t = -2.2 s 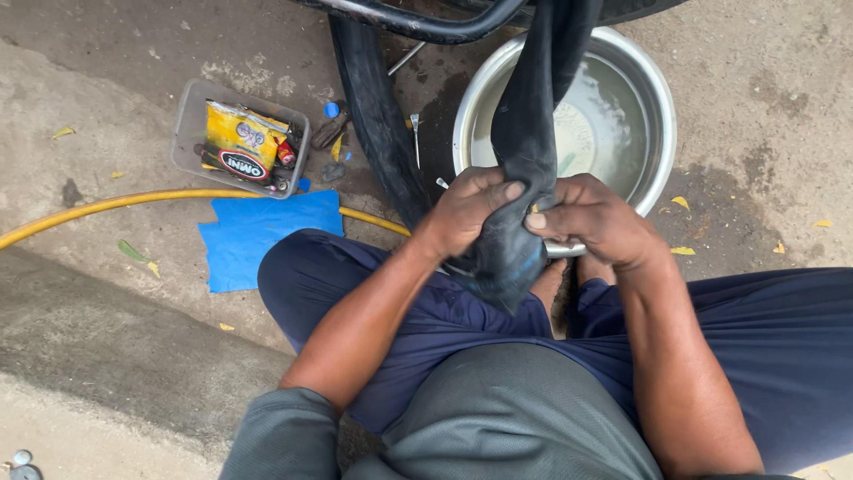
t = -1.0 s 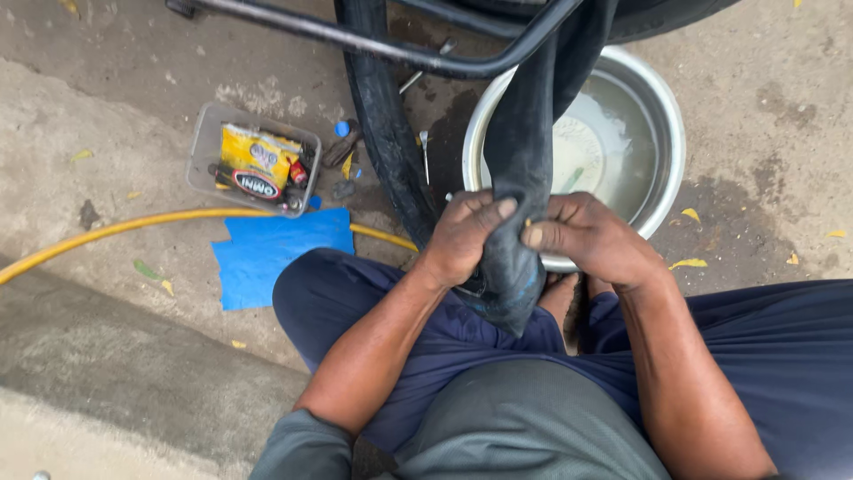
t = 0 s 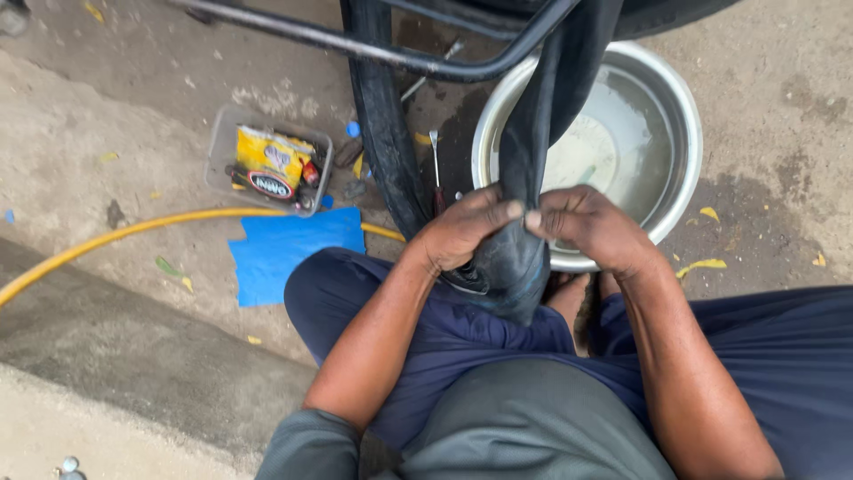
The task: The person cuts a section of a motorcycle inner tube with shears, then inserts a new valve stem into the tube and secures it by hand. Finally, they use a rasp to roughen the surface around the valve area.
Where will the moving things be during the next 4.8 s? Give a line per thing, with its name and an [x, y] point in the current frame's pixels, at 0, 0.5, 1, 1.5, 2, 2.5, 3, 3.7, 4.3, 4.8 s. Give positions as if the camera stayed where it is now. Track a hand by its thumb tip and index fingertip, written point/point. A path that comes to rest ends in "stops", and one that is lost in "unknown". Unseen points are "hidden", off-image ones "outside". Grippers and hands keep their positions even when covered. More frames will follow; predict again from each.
black rubber inner tube: [520, 193] [515, 183] [508, 180] [512, 182] [507, 175] [506, 172] [519, 163] [524, 167] [513, 156] [504, 155]
small brass valve stem: [529, 201] [528, 201] [523, 207] [519, 215] [518, 207] [517, 199] [514, 181] [486, 175] hidden hidden
left hand: [516, 205]/[527, 209] [506, 193]/[523, 190] [515, 193]/[527, 210] [494, 203]/[515, 198] [506, 203]/[519, 207] [487, 196]/[509, 189] [500, 173]/[478, 165] [498, 189]/[495, 163] [492, 184]/[487, 154] [486, 180]/[484, 156]
right hand: [531, 220]/[537, 235] [547, 194]/[547, 218] [526, 206]/[532, 228] [552, 211]/[530, 223] [518, 206]/[521, 220] [556, 196]/[530, 204] [528, 188]/[544, 211] [519, 191]/[544, 204] [508, 185]/[539, 164] [502, 177]/[513, 178]

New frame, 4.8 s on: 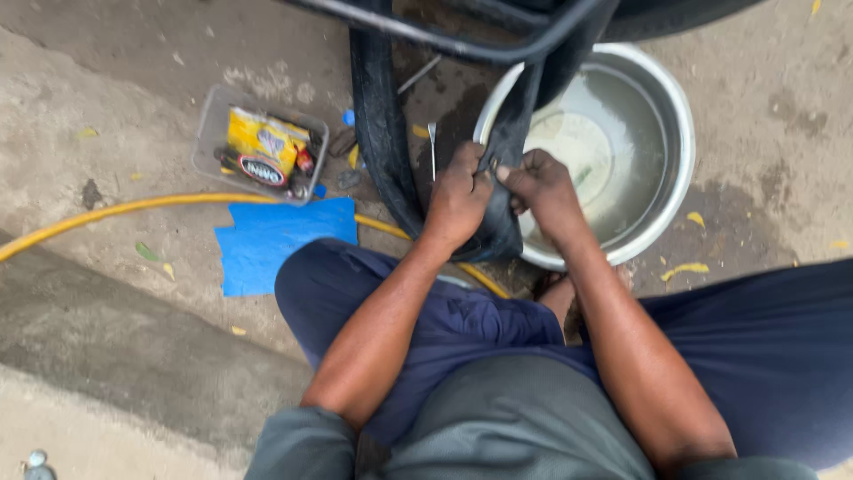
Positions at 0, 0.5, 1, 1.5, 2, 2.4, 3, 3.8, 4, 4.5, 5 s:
black rubber inner tube: [507, 149] [514, 145] [517, 149] [514, 148] [518, 150] [519, 147] [522, 144] [521, 156] [514, 156] [514, 155] [527, 169]
left hand: [487, 174]/[486, 149] [495, 185]/[494, 159] [495, 167]/[489, 152] [504, 164]/[497, 158] [504, 166]/[491, 168] [511, 167]/[502, 161] [506, 171]/[502, 158] [502, 170]/[502, 170] [504, 167]/[502, 175] [503, 170]/[496, 171] [513, 184]/[502, 181]
right hand: [503, 171]/[514, 173] [508, 173]/[522, 184] [536, 158]/[543, 159] [512, 174]/[525, 175] [512, 183]/[521, 183] [515, 171]/[525, 183] [520, 167]/[532, 177] [514, 178]/[518, 176] [508, 180]/[508, 179] [520, 170]/[526, 177] [532, 171]/[517, 153]

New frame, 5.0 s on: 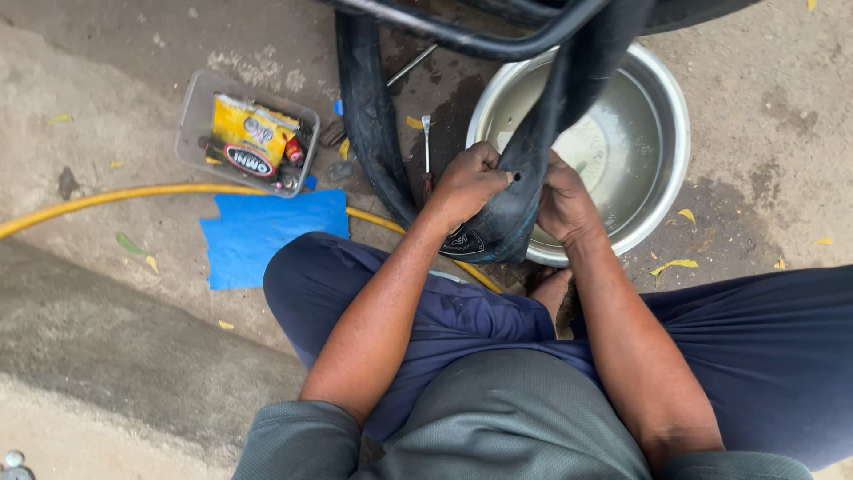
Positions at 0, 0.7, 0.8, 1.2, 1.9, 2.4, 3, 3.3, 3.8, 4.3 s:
black rubber inner tube: [526, 160] [515, 159] [515, 157] [507, 156] [505, 217] [478, 221] [450, 222] [463, 195] [444, 217] [503, 210]
left hand: [511, 175]/[500, 172] [513, 167]/[497, 159] [513, 167]/[500, 163] [505, 162]/[497, 157] [509, 225]/[453, 163] [503, 218]/[470, 187] [513, 197]/[494, 177] [506, 170]/[498, 157] [312, 213]/[287, 202] [266, 254]/[245, 245]
right hand: [532, 161]/[516, 143] [526, 157]/[515, 153] [524, 159]/[514, 152] [532, 155]/[518, 153] [514, 185]/[491, 181] [530, 163]/[543, 140] [541, 125]/[508, 128] [550, 98]/[524, 104] [491, 105]/[473, 107] [583, 117]/[557, 112]

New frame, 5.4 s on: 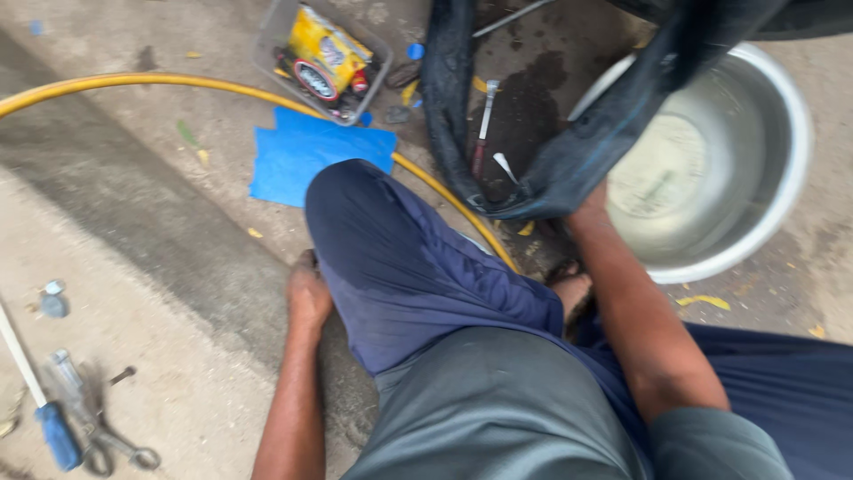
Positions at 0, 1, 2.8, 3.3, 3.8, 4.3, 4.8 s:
round metal basin: [686, 163] outside hidden hidden outside stops
reddish rasp block with green ends: hidden hidden hidden [588, 416] [554, 411] [595, 372] [731, 237]
left hand: [331, 251]/[322, 245] [342, 272]/[346, 271] [461, 329]/[422, 339] [470, 320]/[426, 324] [567, 383]/[544, 414] [576, 420]/[555, 407] [645, 216]/[595, 104]
right hand: [544, 149]/[555, 129] [746, 136]/[754, 116] unknown

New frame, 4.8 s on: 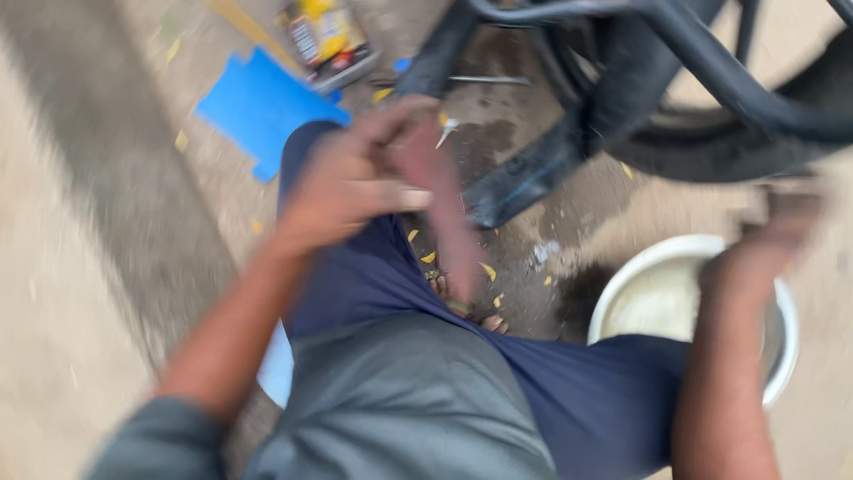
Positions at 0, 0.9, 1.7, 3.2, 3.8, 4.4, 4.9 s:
black rubber inner tube: [533, 173] [480, 199] [482, 278] [531, 264] [513, 250] [496, 259] [481, 260]
reddish rasp block with green ends: [437, 200] [515, 296] [551, 348] [556, 311] [481, 382] [558, 347] [551, 349]
left hand: [427, 200]/[434, 99] [457, 223]/[456, 205] [446, 302]/[449, 284] [500, 318]/[492, 304] [475, 298]/[475, 289] [469, 270]/[488, 280] [456, 297]/[480, 260]
right hand: [780, 204]/[786, 178] [509, 291]/[564, 222] [550, 333]/[606, 289] [588, 273]/[620, 265] [526, 301]/[559, 269] [577, 326]/[580, 301] [561, 331]/[580, 300]

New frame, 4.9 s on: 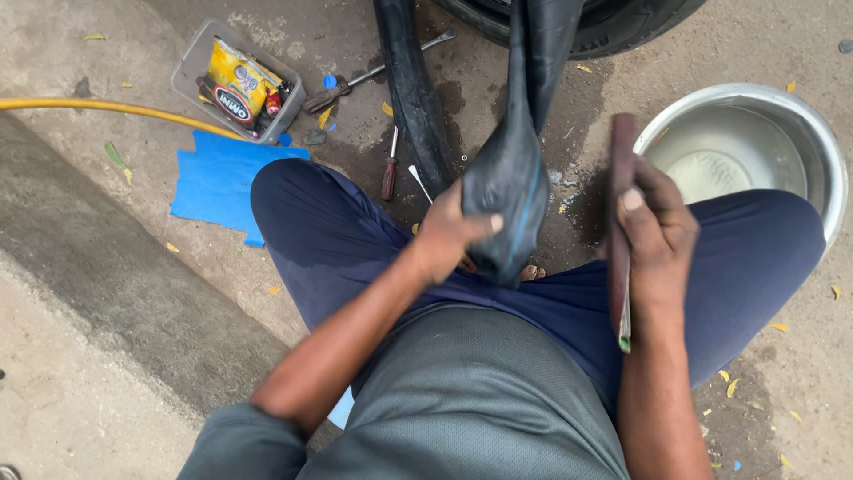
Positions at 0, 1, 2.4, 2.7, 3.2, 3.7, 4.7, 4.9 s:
black rubber inner tube: [509, 180] [559, 161] [551, 151] [529, 171] [502, 179] [530, 161] [552, 174] [494, 91]
reddish rasp block with green ends: [621, 229] [623, 139] [595, 301] [694, 153] [617, 231] [564, 259] [653, 122] [547, 269]
left hand: [503, 229]/[508, 184] [546, 240]/[542, 212] [549, 223]/[520, 217] [510, 223]/[511, 204] [480, 212]/[486, 200] [516, 231]/[535, 191] [543, 235]/[513, 238] [497, 203]/[500, 190]
right hand: [621, 211]/[624, 177] [649, 100]/[680, 73] [624, 205]/[644, 151] [707, 118]/[745, 80] [620, 209]/[617, 177] [548, 236]/[572, 185] [663, 98]/[693, 87] [572, 224]/[592, 169]

